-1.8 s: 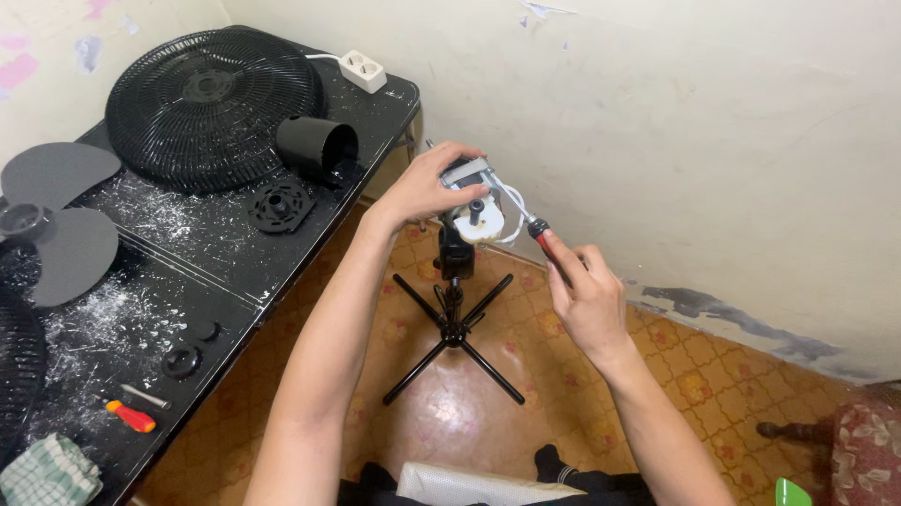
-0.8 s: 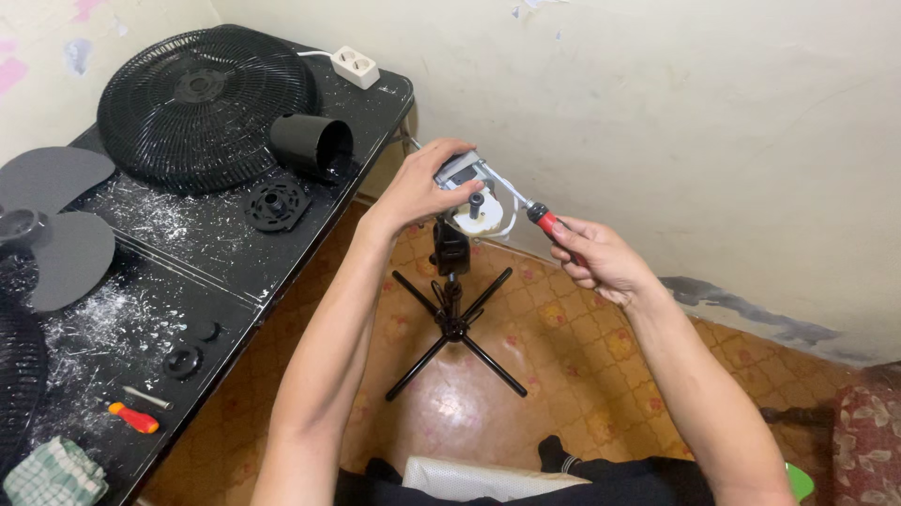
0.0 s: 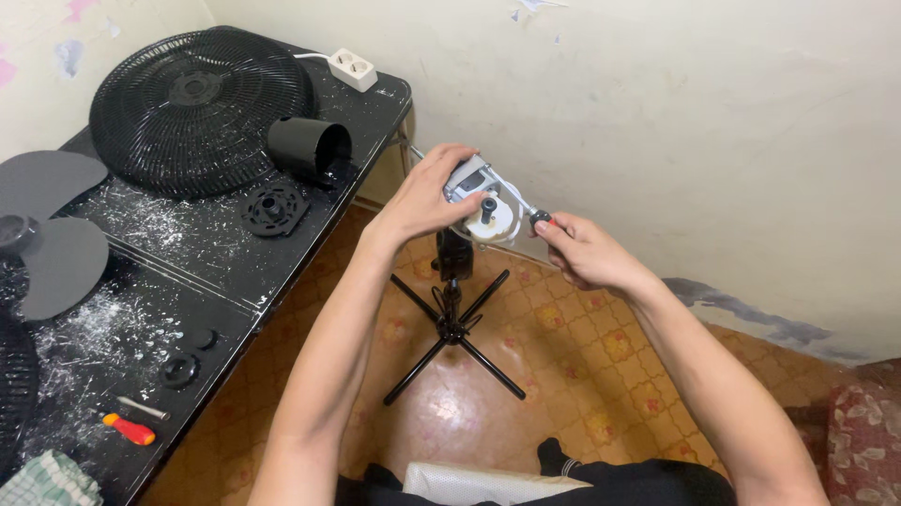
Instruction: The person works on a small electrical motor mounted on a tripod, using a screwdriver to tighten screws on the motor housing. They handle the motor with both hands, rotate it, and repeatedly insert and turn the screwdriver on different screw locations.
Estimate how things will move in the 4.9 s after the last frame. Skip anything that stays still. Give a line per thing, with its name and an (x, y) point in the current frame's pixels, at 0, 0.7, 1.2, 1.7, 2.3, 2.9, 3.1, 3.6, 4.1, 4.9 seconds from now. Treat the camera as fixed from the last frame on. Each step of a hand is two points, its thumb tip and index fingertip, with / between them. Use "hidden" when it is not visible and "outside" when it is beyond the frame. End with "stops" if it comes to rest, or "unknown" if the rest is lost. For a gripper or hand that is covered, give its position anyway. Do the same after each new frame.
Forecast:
red and black screwdriver: (541, 219) (545, 245) (549, 216) (541, 215) (537, 227) (560, 244) (549, 254) (533, 242) stops
silver fan motor: (477, 195) (485, 181) (492, 178) (487, 178) (483, 185) (491, 179) stops
left hand: (482, 197)/(473, 151) (487, 201)/(459, 147) (493, 196)/(470, 151) (491, 200)/(467, 152) (489, 210)/(464, 159) (472, 229)/(470, 151) (476, 224)/(471, 148) stops
right hand: (542, 226)/(538, 243) (550, 264)/(550, 232) (553, 233)/(554, 202) (550, 231)/(548, 199) (533, 241)/(545, 224) (560, 260)/(569, 237) (550, 267)/(560, 246) (534, 256)/(543, 231) (539, 248)/(541, 222) (533, 254)/(536, 232)

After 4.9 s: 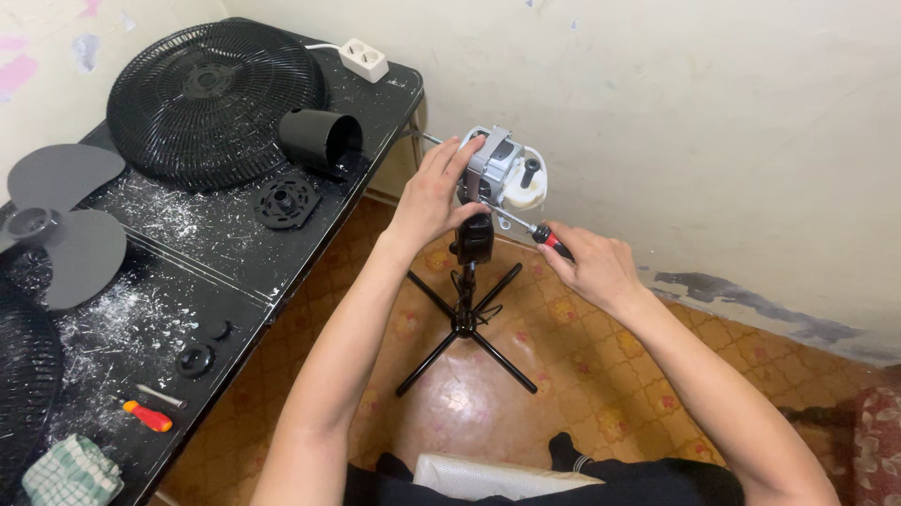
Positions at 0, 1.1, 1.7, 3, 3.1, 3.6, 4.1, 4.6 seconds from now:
red and black screwdriver: (542, 233) (552, 246) stops
right hand: (543, 248)/(546, 225) (548, 258)/(568, 252) (554, 259)/(582, 257) (555, 257)/(577, 245) (554, 258)/(577, 245) (556, 257)/(578, 239) (552, 261)/(577, 250) (550, 260)/(576, 252)

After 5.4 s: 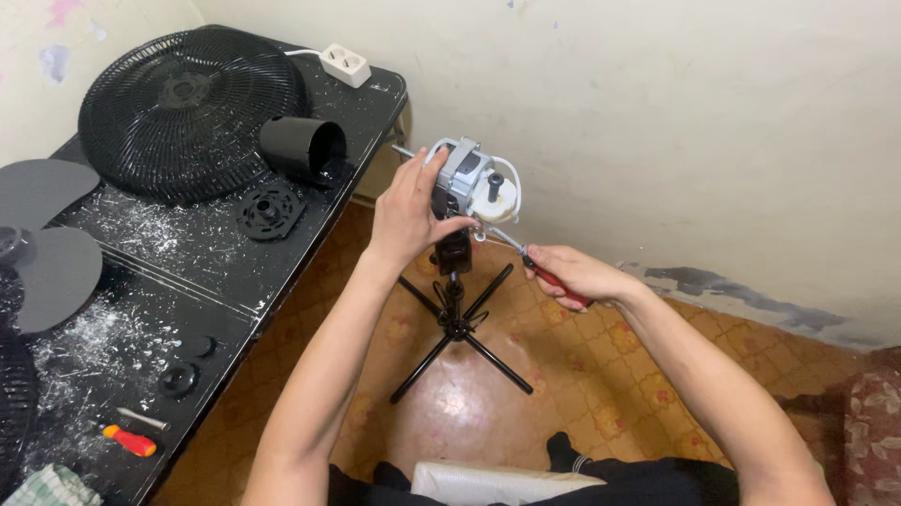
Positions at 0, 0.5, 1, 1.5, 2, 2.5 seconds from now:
red and black screwdriver: (532, 261) (582, 251) (578, 210) (575, 221) (538, 250) (491, 235)
silver fan motor: (470, 180) (467, 179) (483, 177) (472, 183) (450, 194) (440, 198)
left hand: (475, 227)/(441, 148) (481, 225)/(436, 148) (511, 210)/(494, 153) (490, 226)/(481, 153) (458, 246)/(434, 151) (480, 294)/(451, 240)
right hand: (534, 245)/(535, 277) (587, 260)/(569, 251) (581, 226)/(571, 194) (576, 235)/(574, 213) (530, 262)/(533, 241) (479, 248)/(490, 226)

